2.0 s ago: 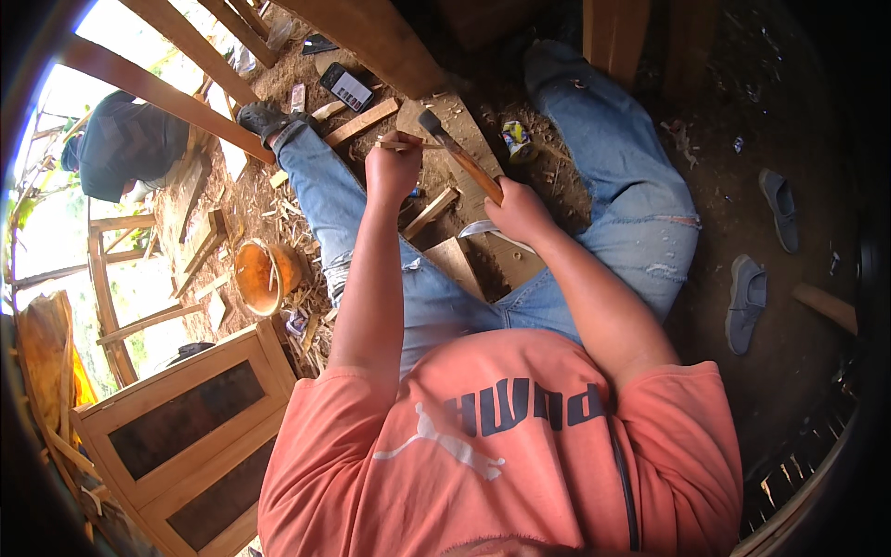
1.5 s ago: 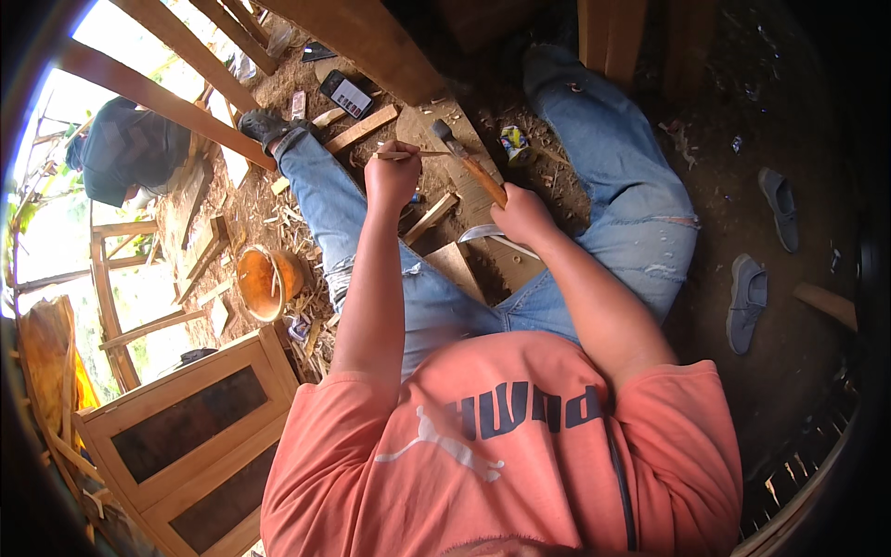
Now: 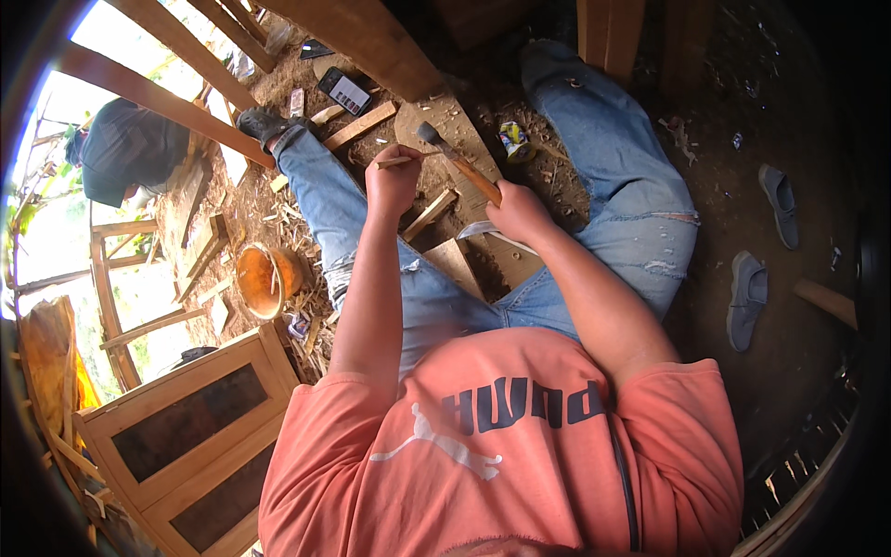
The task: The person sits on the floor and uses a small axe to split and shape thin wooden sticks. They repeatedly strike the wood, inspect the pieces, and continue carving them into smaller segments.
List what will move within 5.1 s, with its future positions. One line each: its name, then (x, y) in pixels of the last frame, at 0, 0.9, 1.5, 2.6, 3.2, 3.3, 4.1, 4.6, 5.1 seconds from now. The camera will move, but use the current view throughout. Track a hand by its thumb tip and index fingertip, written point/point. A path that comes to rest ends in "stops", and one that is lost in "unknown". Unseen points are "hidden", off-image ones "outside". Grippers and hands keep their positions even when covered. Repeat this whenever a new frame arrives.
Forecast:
small axe with wooden handle: (466, 168) (470, 167) (464, 170) (455, 177) (461, 177) (461, 179) (445, 169) (529, 135) (583, 164)
thin wooden stick: (408, 159) (408, 157) (405, 160) (398, 165) (382, 164) (387, 160) (386, 157) hidden hidden
left hand: (417, 160)/(417, 160) (414, 156)/(412, 159) (416, 158)/(412, 161) (412, 159)/(409, 160) (409, 158)/(405, 157) (397, 158)/(392, 159) (406, 151)/(402, 152) (396, 171)/(394, 158) (410, 159)/(415, 148)
right hand: (488, 204)/(497, 198) (489, 203)/(499, 198) (485, 207)/(495, 201) (483, 209)/(491, 201) (493, 209)/(497, 204) (481, 208)/(484, 205) (474, 201)/(479, 194) (525, 167)/(525, 168) (555, 166)/(555, 173)

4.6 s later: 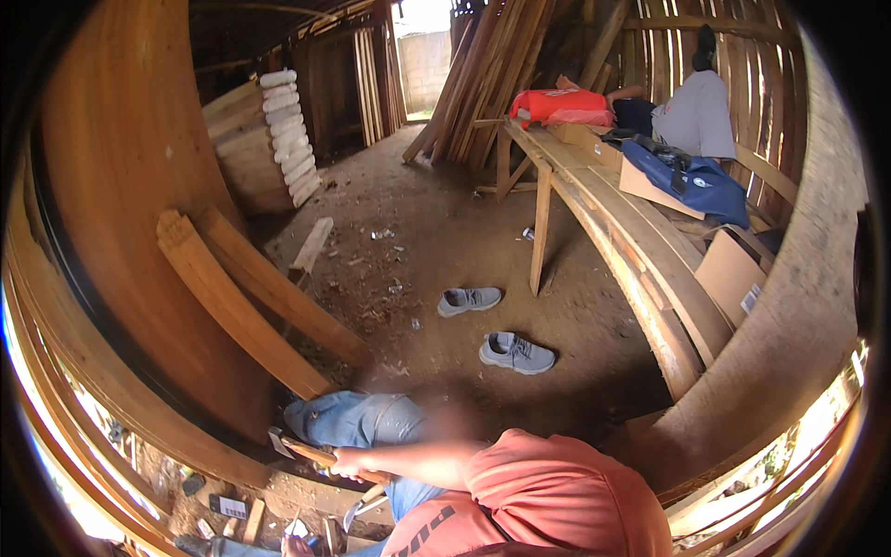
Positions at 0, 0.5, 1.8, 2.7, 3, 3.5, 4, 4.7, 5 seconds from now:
small axe with wooden handle: (317, 455) (350, 442) (300, 447) (312, 444) (312, 445) (312, 453) (307, 453) (300, 471) (304, 465)
thin wooden stick: hidden hidden (287, 515) (297, 509) (297, 511) (299, 512) (304, 522) (303, 503) (307, 503)
left hand: (291, 531)/(286, 527) (289, 516)/(288, 511) (278, 531)/(282, 527) (292, 524)/(286, 521) (292, 523)/(289, 523) (294, 524)/(289, 522) (292, 531)/(290, 525) (301, 517)/(300, 507) (301, 519)/(299, 513)
right hand: (332, 470)/(335, 471) (342, 456)/(346, 459) (299, 466)/(306, 465) (313, 469)/(317, 465) (314, 472)/(318, 467) (317, 478)/(319, 471) (309, 473)/(310, 469) (303, 487)/(313, 496) (303, 475)/(311, 485)

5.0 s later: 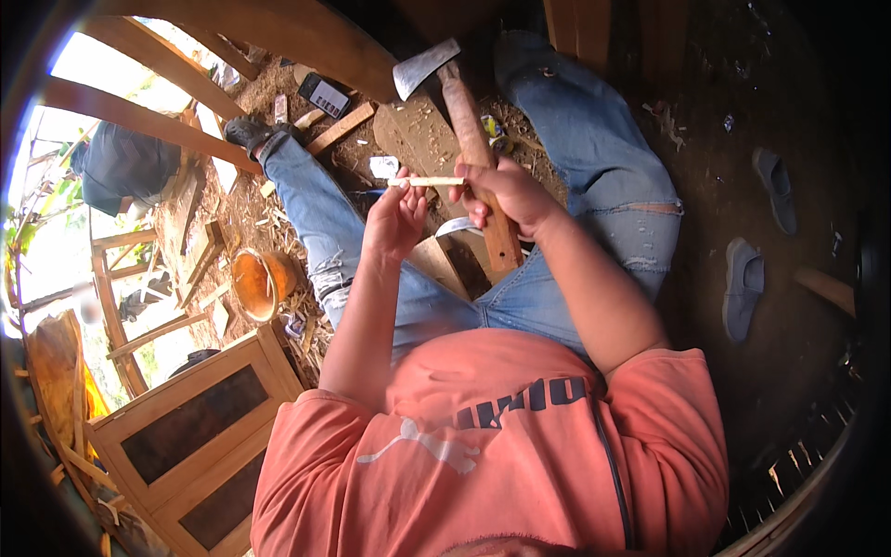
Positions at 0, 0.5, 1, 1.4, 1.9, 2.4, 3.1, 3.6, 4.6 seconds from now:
small axe with wooden handle: (475, 148) (485, 148) (462, 180) (473, 146) (464, 133) (489, 132) (486, 133) (474, 151) (465, 178)
thin wooden stick: (426, 181) (428, 179) (439, 213) (419, 215) (399, 200) (414, 181) (417, 155) (420, 145) (436, 134)
left hand: (400, 183)/(404, 169) (393, 179)/(383, 169) (431, 221)/(435, 205) (420, 213)/(421, 205) (406, 192)/(398, 184) (400, 162)/(405, 160) (427, 160)/(423, 140) (427, 143)/(422, 143) (445, 146)/(435, 145)
right hand: (459, 166)/(456, 178) (468, 181)/(472, 178) (452, 208)/(459, 205) (460, 162)/(473, 179) (455, 173)/(462, 176) (473, 152)/(477, 159) (472, 154)/(476, 157) (466, 181)/(463, 177) (458, 214)/(456, 193)

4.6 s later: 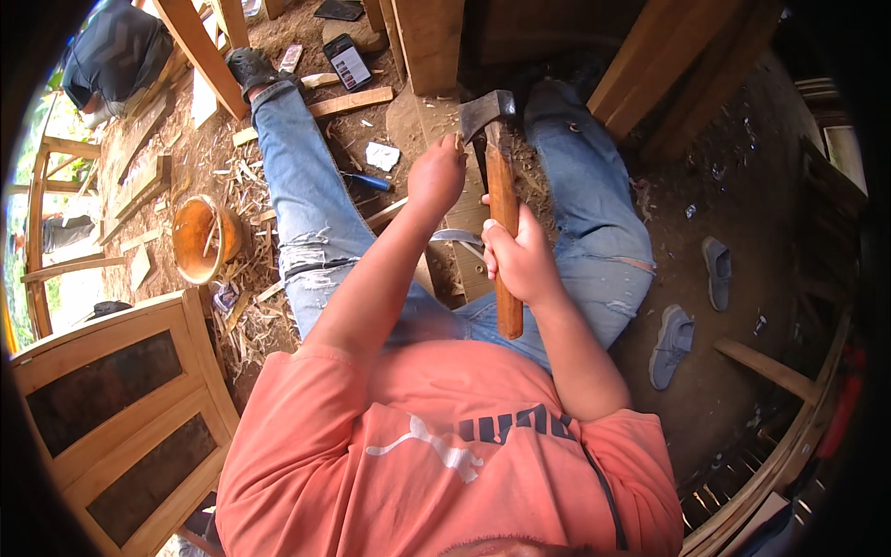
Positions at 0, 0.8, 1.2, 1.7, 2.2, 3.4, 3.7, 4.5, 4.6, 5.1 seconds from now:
small axe with wooden handle: (501, 195) (496, 194) (491, 195) (489, 198) (500, 213) (510, 221) (507, 220) (500, 228) stops
thin wooden stick: (458, 143) (460, 151) (455, 143) (451, 141) (437, 151) (430, 154) stops
left hand: (463, 158)/(452, 153) (458, 164)/(452, 133) (452, 138)/(451, 131) (449, 138)/(446, 132) (445, 149)/(442, 146) (441, 150)/(438, 150) stops
right hand: (486, 226)/(484, 206) (485, 220)/(487, 204) (481, 222)/(483, 211) (480, 214)/(483, 198) (500, 216)/(484, 204) (510, 162)/(474, 179) (504, 161)/(473, 179) stops

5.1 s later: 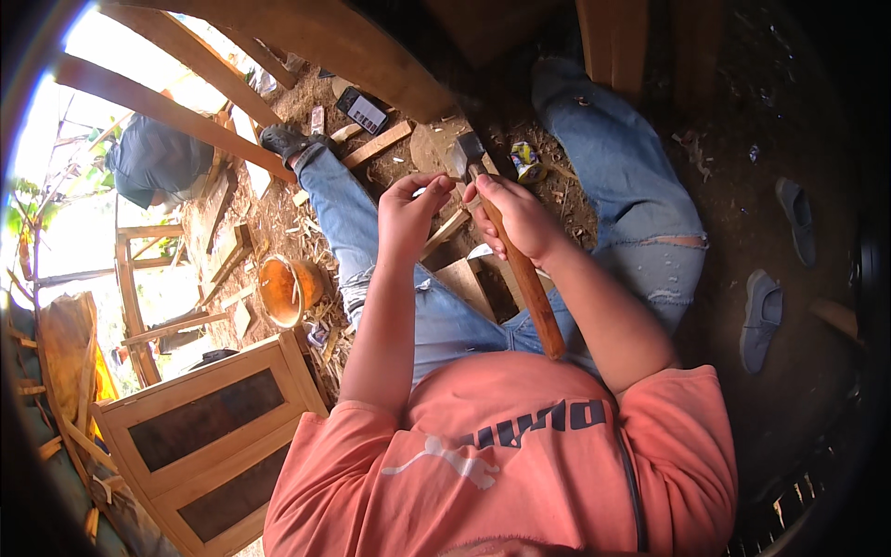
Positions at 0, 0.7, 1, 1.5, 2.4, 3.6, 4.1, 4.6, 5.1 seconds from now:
right hand: (482, 175)/(465, 202) (480, 172)/(466, 202) (487, 168)/(473, 200) (489, 165)/(474, 197) (482, 172)/(471, 201) (486, 170)/(478, 200) (485, 170)/(474, 201) (486, 169)/(478, 200) (496, 163)/(482, 194)

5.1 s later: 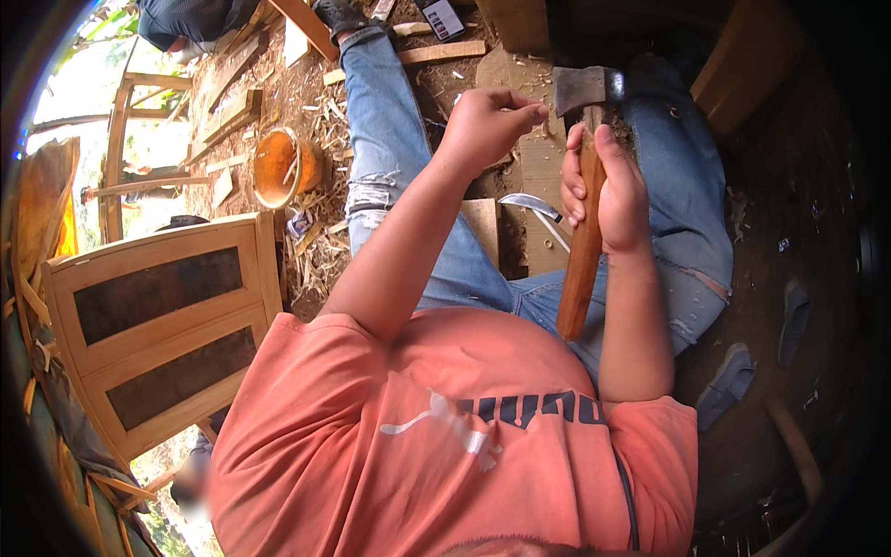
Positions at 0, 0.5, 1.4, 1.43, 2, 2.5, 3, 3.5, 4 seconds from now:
right hand: (598, 126)/(567, 148) (585, 128)/(562, 152) (583, 127)/(554, 152) (586, 127)/(557, 153) (590, 127)/(562, 152) (579, 129)/(553, 155) (579, 126)/(556, 153) (570, 127)/(552, 151) (582, 125)/(558, 151)

